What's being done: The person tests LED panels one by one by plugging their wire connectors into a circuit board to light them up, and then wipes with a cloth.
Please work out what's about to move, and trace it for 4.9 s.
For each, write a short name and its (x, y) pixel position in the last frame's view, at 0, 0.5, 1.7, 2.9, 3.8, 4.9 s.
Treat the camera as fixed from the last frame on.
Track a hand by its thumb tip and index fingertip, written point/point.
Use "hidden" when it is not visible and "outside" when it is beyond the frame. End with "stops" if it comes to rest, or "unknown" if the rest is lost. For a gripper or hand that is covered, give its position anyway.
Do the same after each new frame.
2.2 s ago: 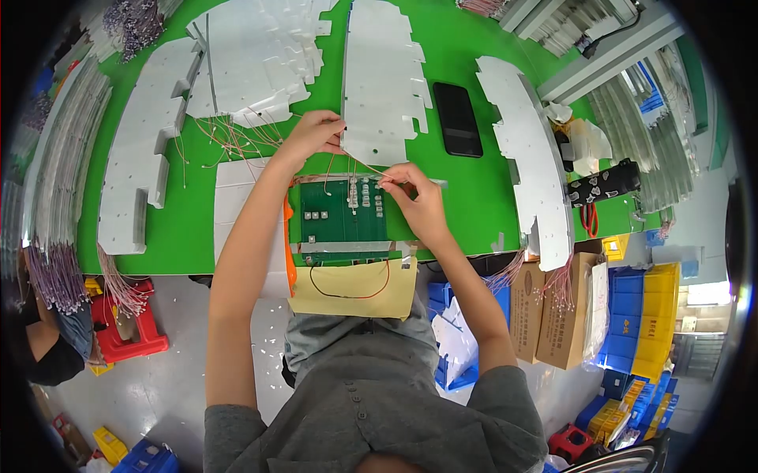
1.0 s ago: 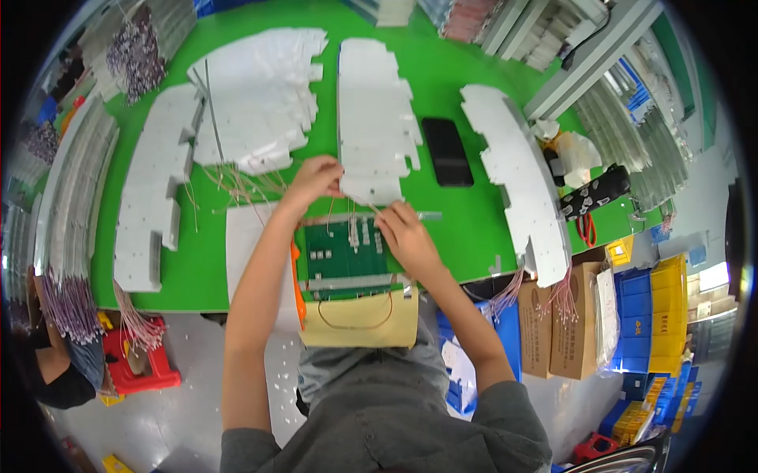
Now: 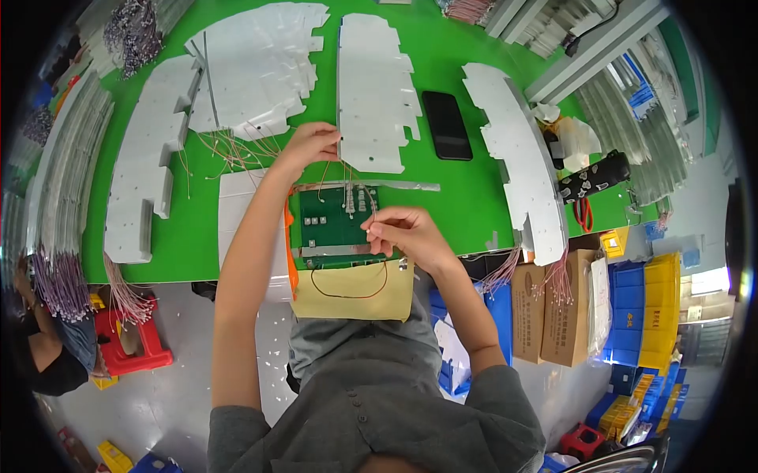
white LED panel with wires: (374, 92) (372, 90) (376, 85) (521, 154) stops
white wiping cloth: (546, 112) (546, 112) (546, 112) (551, 110) (689, 291) (393, 459)
left hand: (339, 138)/(341, 138) (338, 135)/(341, 138) (327, 133)/(335, 126) (255, 107)/(240, 88) (300, 120)/(293, 99) (324, 128)/(324, 118)
right hand: (371, 230)/(365, 231) (377, 193)/(379, 193) (377, 195)/(381, 194) (537, 116)/(540, 115) (641, 296)/(651, 271) outside

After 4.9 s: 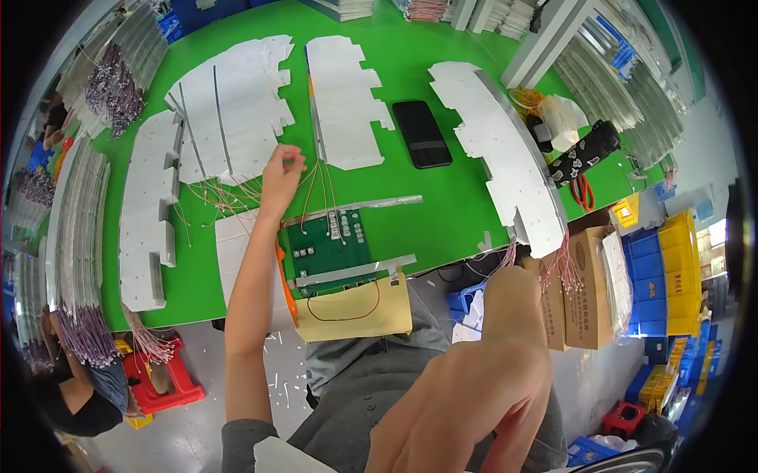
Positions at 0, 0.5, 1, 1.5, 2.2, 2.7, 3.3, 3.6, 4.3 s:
white wiping cloth: (290, 459) (301, 446) (300, 452) (280, 444) (355, 256) (355, 265) (275, 360) (246, 424) (255, 451)
right hand: outside outside outside outside (371, 245)/(378, 229) (371, 250)/(375, 236) (315, 349)/(330, 338) (428, 433)/(425, 431) outside

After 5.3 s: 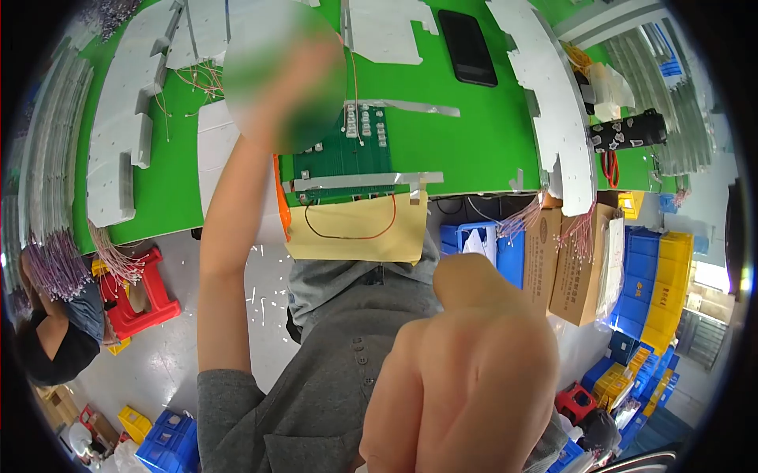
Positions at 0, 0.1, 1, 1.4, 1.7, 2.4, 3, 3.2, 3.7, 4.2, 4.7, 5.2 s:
white wiping cloth: hidden hidden outside outside outside (340, 438) (279, 396) (274, 370) (320, 396) (408, 368) (169, 349) (562, 139)
left hand: (336, 53)/(338, 48) (335, 52)/(338, 47) (335, 54)/(337, 49) (333, 57)/(337, 53) (331, 55)/(334, 51) (332, 58)/(337, 53) (331, 57)/(335, 51) (341, 61)/(343, 56) (341, 62)/(340, 56) (352, 65)/(338, 70) (354, 70)/(339, 74) (343, 50)/(340, 58)
right hand: outside outside outside outside outside outside outside outside outside outside (272, 314)/(199, 320) (579, 151)/(570, 118)

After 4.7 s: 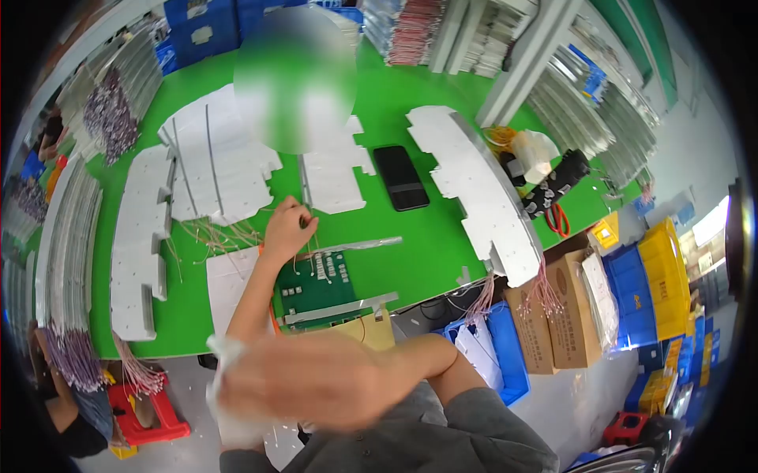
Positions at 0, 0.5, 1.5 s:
white wiping cloth: (227, 384) (474, 234) (517, 168)
left hand: (315, 222)/(305, 227) (304, 210)/(302, 216) (310, 208)/(306, 198)
right hand: (275, 374)/(245, 367) (493, 236)/(474, 216) (508, 188)/(509, 182)

